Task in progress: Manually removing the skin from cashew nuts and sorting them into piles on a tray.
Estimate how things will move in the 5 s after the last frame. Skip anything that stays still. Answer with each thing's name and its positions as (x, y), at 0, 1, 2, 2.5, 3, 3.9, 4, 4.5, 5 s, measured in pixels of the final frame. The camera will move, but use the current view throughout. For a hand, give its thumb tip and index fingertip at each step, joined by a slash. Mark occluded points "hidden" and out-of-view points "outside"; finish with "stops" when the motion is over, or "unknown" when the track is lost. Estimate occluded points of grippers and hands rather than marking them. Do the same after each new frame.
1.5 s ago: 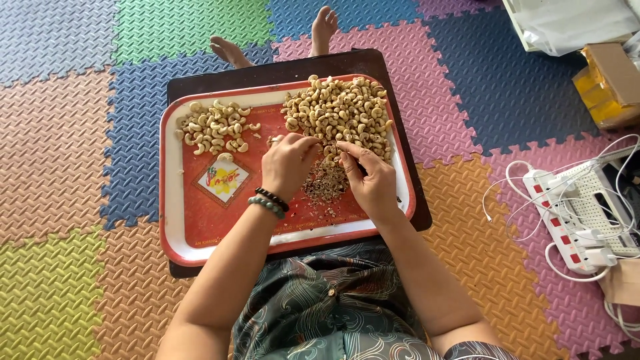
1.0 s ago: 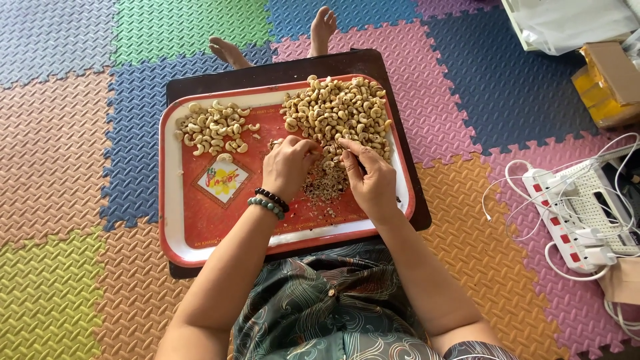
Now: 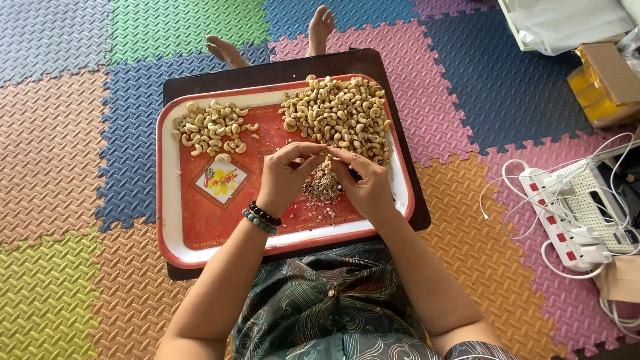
left hand: (325, 158)/(323, 149) (321, 155)/(321, 141) (317, 155)/(321, 148) (313, 150)/(321, 157) (317, 157)/(324, 150) (322, 158)/(318, 145) (324, 161)/(318, 145) (283, 131)/(280, 129) (314, 156)/(313, 153)
right hand: (330, 163)/(328, 148) (334, 160)/(328, 151) (328, 162)/(323, 154) (329, 165)/(323, 156) (335, 159)/(328, 149) (330, 164)/(325, 155) (329, 164)/(326, 157) (350, 150)/(345, 139) (334, 164)/(331, 146)

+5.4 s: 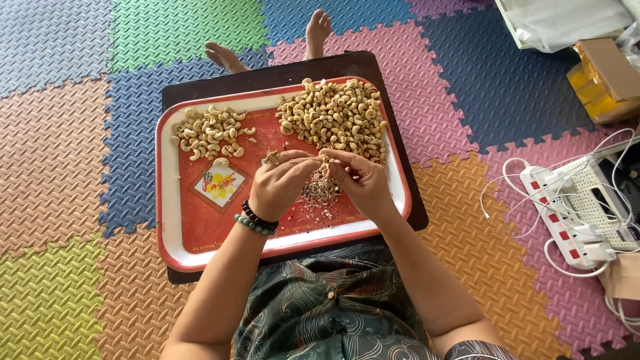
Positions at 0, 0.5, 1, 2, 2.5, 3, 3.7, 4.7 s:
left hand: (312, 162)/(318, 164) (312, 164)/(318, 168) (239, 129)/(241, 120) (313, 159)/(316, 149) (312, 154)/(313, 147) (314, 156)/(316, 150) (313, 157)/(314, 143) (316, 160)/(312, 140)
right hand: (331, 166)/(327, 152) (329, 162)/(326, 155) (343, 153)/(336, 143) (330, 163)/(325, 154) stops

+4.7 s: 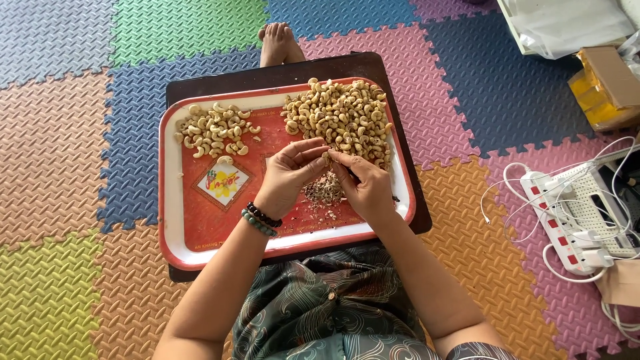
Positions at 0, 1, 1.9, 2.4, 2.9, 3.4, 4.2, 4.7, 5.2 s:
left hand: (321, 160)/(317, 139) (327, 167)/(327, 148) (323, 165)/(322, 146) (328, 167)/(318, 135) (329, 169)/(316, 135) stops

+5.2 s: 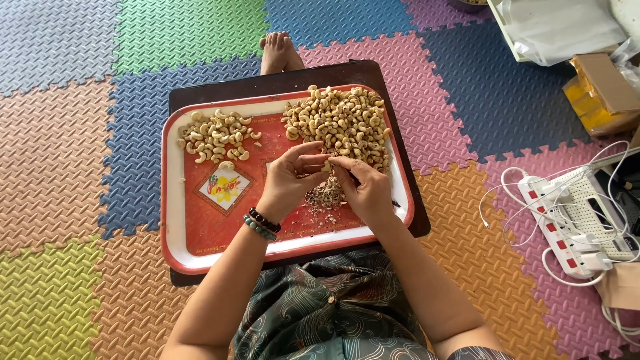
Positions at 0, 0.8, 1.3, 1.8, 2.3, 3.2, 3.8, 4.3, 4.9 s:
left hand: (329, 177)/(318, 141) (326, 174)/(313, 138) (327, 174)/(317, 138) (291, 145)/(282, 125) (323, 160)/(331, 149) (321, 159)/(323, 147) (324, 161)/(334, 155) (323, 160)/(324, 156) (324, 160)/(324, 148)
right hand: (334, 167)/(332, 160) (331, 169)/(328, 161) (337, 167)/(335, 160) (343, 162)/(338, 157) (346, 160)/(342, 153) (334, 163)/(332, 153) (346, 162)/(339, 152) (345, 161)/(339, 152) (337, 165)/(331, 155)

